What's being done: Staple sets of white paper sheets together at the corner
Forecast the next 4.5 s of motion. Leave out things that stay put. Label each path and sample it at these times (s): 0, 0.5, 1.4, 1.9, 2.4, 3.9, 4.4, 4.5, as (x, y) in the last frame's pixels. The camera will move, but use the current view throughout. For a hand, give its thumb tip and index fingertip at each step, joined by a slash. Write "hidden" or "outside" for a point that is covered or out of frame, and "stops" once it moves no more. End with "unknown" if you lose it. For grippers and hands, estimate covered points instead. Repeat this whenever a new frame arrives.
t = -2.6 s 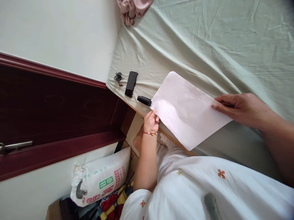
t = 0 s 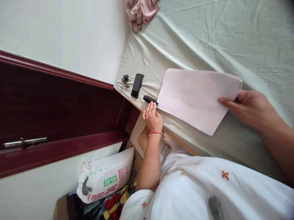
stack of white paper sheets: (196, 99) (213, 75) (195, 89) (181, 110) (199, 115) (198, 105) stops
left hand: (155, 113)/(157, 103) (157, 111)/(156, 106) (164, 107)/(172, 104) (164, 114)/(161, 108) (177, 117)/(176, 113) (174, 116)/(176, 115) (174, 116)/(173, 113) (174, 115)/(172, 112)
right hand: (220, 100)/(218, 104) (233, 87)/(233, 80) (223, 106)/(223, 105) (224, 93)/(220, 89) (209, 112)/(213, 118) unknown

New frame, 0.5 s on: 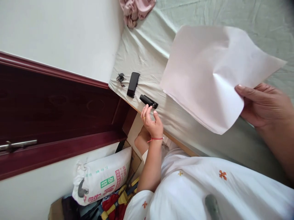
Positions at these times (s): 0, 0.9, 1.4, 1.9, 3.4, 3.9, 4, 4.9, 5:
stack of white paper sheets: (211, 75) (193, 89) (179, 110) (197, 116) (195, 105) (195, 105) (195, 105) (195, 121) (195, 121)
left hand: (154, 111)/(153, 106) (161, 108)/(169, 104) (161, 115)/(158, 109) (175, 119)/(174, 113) (171, 117)/(173, 116) (172, 116)/(170, 114) (172, 116)/(169, 112) (169, 115)/(157, 104) (169, 115)/(158, 104)
right hand: (232, 88)/(232, 80) (221, 107)/(221, 106) (222, 94)/(218, 89) (207, 113)/(211, 118) unknown

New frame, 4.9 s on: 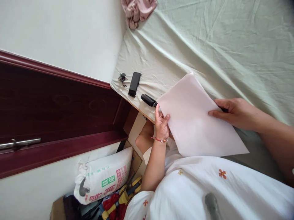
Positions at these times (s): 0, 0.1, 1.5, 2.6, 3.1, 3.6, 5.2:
left hand: (169, 113)/(158, 103) (169, 114)/(159, 103) (170, 117)/(166, 115) (187, 122)/(182, 120) unknown
right hand: (209, 112)/(216, 115) (209, 112)/(215, 115) (209, 111)/(220, 114) stops

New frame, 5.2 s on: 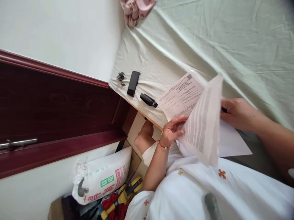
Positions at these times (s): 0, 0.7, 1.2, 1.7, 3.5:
left hand: (184, 132)/(182, 117) (185, 123)/(185, 120) unknown

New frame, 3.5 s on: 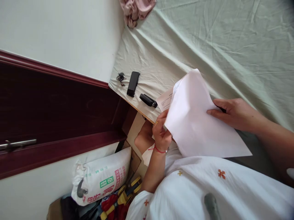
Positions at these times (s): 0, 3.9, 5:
right hand: (209, 111)/(223, 113) (209, 111)/(211, 113) (209, 110)/(216, 113)

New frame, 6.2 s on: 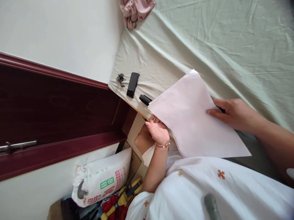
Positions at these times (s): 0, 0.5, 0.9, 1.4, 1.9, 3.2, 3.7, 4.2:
stack of white paper sheets: (194, 117) (195, 117) (189, 115) (176, 105) (176, 101) (186, 114) (190, 119) (181, 102)
left hand: (147, 121)/(157, 113) (161, 116)/(157, 113) (166, 120)/(163, 113) (154, 114)/(159, 111) (158, 116)/(158, 111) (160, 125)/(153, 118) (158, 126)/(157, 124) (161, 128)/(155, 120)

